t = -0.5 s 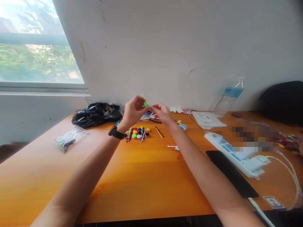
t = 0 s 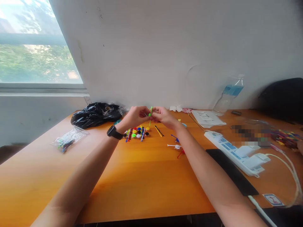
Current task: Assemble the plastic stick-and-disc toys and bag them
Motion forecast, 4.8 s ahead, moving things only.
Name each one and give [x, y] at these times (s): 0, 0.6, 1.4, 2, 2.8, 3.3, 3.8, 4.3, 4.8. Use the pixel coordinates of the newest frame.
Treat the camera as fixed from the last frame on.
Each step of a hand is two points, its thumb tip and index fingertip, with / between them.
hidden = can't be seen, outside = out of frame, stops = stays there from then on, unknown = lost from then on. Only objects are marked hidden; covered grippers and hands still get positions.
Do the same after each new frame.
lime green plastic stick: [151, 113] [153, 123] [154, 135] [154, 135] [155, 136] [160, 132] stops
lime green plastic disc: [150, 115] hidden hidden [146, 135] stops
purple-blue plastic stick: [175, 137] [176, 138] [177, 138] [156, 116] [163, 134] hidden hidden hidden hidden
dark blue plastic disc: [177, 140] [176, 139] [175, 138] [155, 116] hidden hidden hidden hidden hidden
white plastic stick: [176, 146] [176, 146] [176, 146] [176, 146] [176, 146] [176, 146] [176, 146] [171, 133] [164, 121]
white plastic disc: [178, 147] [178, 147] [178, 147] [178, 147] [178, 147] [178, 147] [176, 147] [170, 133] [164, 123]
left hand: [153, 118]/[151, 116] [155, 147]/[155, 144] [149, 138]/[150, 133] [158, 119]/[159, 114] [154, 137]/[155, 135] [154, 133]/[156, 133] [151, 130]/[154, 129] [152, 130]/[154, 130] [153, 124]/[155, 123]
right hand: [151, 116]/[150, 114] [155, 130]/[157, 128] [178, 141]/[177, 137] [156, 116]/[158, 114] [159, 134]/[160, 129] [158, 133]/[157, 128] [172, 149]/[171, 143] [163, 133]/[163, 132] [157, 115]/[160, 118]

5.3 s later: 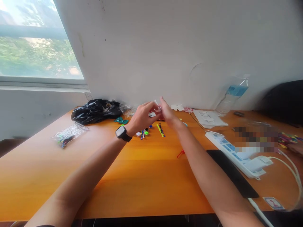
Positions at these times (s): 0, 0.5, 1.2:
left hand: [159, 113]/[159, 110] [157, 109]/[155, 107] [158, 132]/[158, 132]
right hand: [157, 96]/[155, 109] [155, 108]/[153, 106] [161, 125]/[161, 125]

